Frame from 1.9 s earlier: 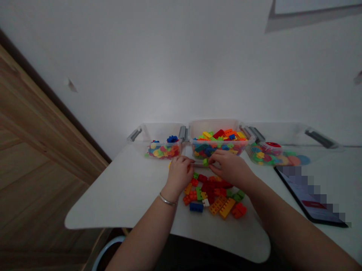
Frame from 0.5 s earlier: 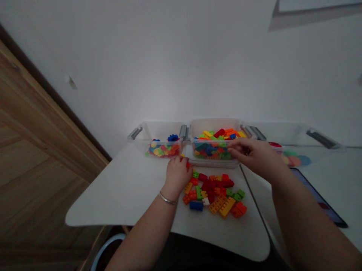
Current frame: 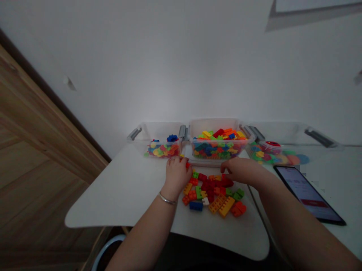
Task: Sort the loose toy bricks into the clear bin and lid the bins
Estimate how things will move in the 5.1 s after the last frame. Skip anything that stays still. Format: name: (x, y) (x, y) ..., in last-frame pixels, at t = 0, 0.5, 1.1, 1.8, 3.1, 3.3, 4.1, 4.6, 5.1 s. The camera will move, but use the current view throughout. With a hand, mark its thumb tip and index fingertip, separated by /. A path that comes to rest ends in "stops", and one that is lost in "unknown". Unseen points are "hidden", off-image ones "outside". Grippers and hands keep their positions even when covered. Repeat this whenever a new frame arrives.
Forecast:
small orange brick: (224, 177) (224, 176) (220, 170) (216, 163) hidden hidden hidden hidden hidden
small yellow brick: (212, 178) (212, 178) (212, 178) (212, 178) (212, 178) (212, 178) (212, 178) (218, 171) (218, 171)
right hand: (230, 174)/(224, 173) (228, 172)/(226, 173) (225, 169)/(223, 170) (222, 162)/(222, 164) (237, 137)/(232, 133) (229, 144)/(223, 144) (218, 175)/(217, 175) (219, 173)/(217, 171) (219, 171)/(218, 171)

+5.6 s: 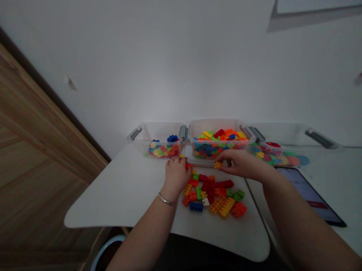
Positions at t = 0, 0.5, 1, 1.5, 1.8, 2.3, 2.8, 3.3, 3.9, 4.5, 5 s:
small yellow brick: (218, 165) (239, 134) hidden hidden hidden hidden hidden hidden hidden hidden hidden
long orange brick: (188, 166) (188, 166) (190, 167) (197, 170) (197, 170) (207, 171) (210, 171) (212, 172) (225, 149) (234, 138) (231, 135)
left hand: (188, 166)/(186, 159) (188, 166)/(186, 160) (186, 166)/(187, 160) (185, 165)/(190, 161) (189, 167)/(194, 160) (187, 167)/(188, 160) (187, 167)/(185, 158) (190, 165)/(188, 156) (189, 162)/(187, 158) (187, 167)/(188, 161) (185, 167)/(186, 161)
right hand: (220, 165)/(215, 163) (241, 138)/(242, 134) (241, 138)/(236, 135) (228, 146)/(222, 143) (210, 170)/(201, 168) (213, 170)/(209, 170) (213, 172)/(216, 171) (215, 174)/(218, 172) (228, 152)/(225, 148) (232, 142)/(230, 135) (232, 145)/(233, 130)

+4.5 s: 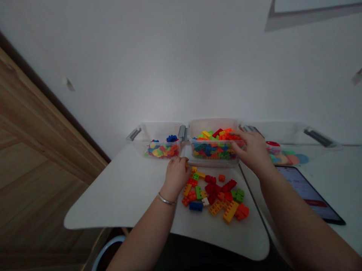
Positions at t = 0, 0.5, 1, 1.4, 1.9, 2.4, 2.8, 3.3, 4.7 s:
small yellow brick: (187, 164) (186, 164) (186, 164) (193, 163) (203, 162) (207, 157) (226, 139) (225, 136) hidden
small yellow brick: (171, 165) (171, 165) (171, 165) (171, 165) (171, 165) (171, 165) hidden hidden (185, 166)
left hand: (187, 167)/(188, 161) (185, 167)/(186, 161) (185, 167)/(186, 163) (189, 165)/(192, 162) (197, 166)/(201, 157) (192, 161)/(197, 159) (182, 163)/(181, 160) unknown
right hand: (231, 141)/(229, 134) (231, 144)/(232, 129) (220, 153)/(216, 151) (209, 169)/(204, 167) (204, 167)/(202, 162) (211, 161)/(209, 157) (229, 143)/(228, 138) (227, 141)/(227, 136) (201, 180)/(198, 175)

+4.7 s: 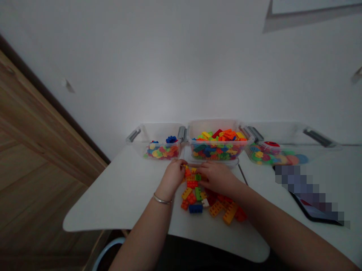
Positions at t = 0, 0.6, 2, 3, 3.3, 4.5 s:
small lime green brick: (198, 177) (200, 166) (213, 138) stops
long yellow brick: (201, 175) (201, 175) (201, 175) (202, 175) (202, 173) (233, 133)
right hand: (200, 181)/(197, 176) (205, 170)/(200, 165) (221, 150)/(219, 137) (203, 176)/(197, 174) (205, 174)/(202, 172) (237, 139)/(236, 140)

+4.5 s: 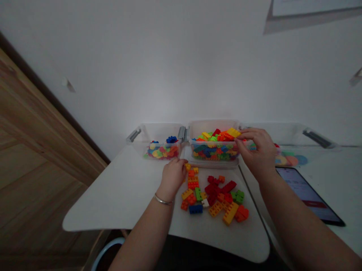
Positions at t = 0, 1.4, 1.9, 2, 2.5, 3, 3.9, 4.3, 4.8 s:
small yellow brick: (188, 166) (187, 167) (187, 164) (188, 161) (199, 164) (218, 147) (231, 140) hidden hidden
left hand: (183, 167)/(187, 163) (183, 169)/(186, 166) (185, 167)/(185, 163) (187, 165)/(187, 160) (197, 168)/(195, 159) (191, 164)/(192, 155) (187, 166)/(188, 165) (187, 166)/(188, 167) (185, 167)/(185, 166)
right hand: (237, 139)/(237, 140) (208, 172)/(202, 172) (209, 168)/(203, 166) (209, 166)/(203, 162) (203, 170)/(200, 162) (221, 152)/(222, 150) (235, 140)/(234, 140) (225, 149)/(225, 142) (225, 149)/(221, 144)

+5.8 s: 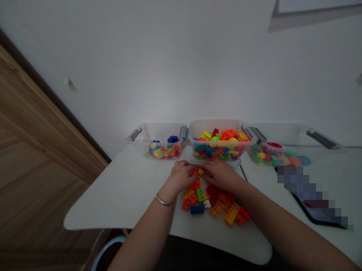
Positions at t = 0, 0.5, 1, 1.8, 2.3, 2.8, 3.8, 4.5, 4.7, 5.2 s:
small yellow brick: (200, 172) (203, 174) (227, 143) (231, 141) hidden hidden hidden hidden hidden hidden
small red brick: (214, 180) (214, 180) (214, 180) (214, 180) (214, 180) (214, 180) (213, 175) (216, 155) (238, 139) (241, 137)
left hand: (195, 175)/(197, 169) (192, 171)/(194, 168) stops
right hand: (205, 175)/(198, 168) (204, 176)/(200, 172) (228, 148)/(228, 142) (236, 141)/(233, 140) (223, 151)/(219, 141) (217, 175)/(212, 173) (213, 176)/(210, 174) (221, 154)/(219, 154) (242, 139)/(240, 138) (247, 136)/(249, 134)

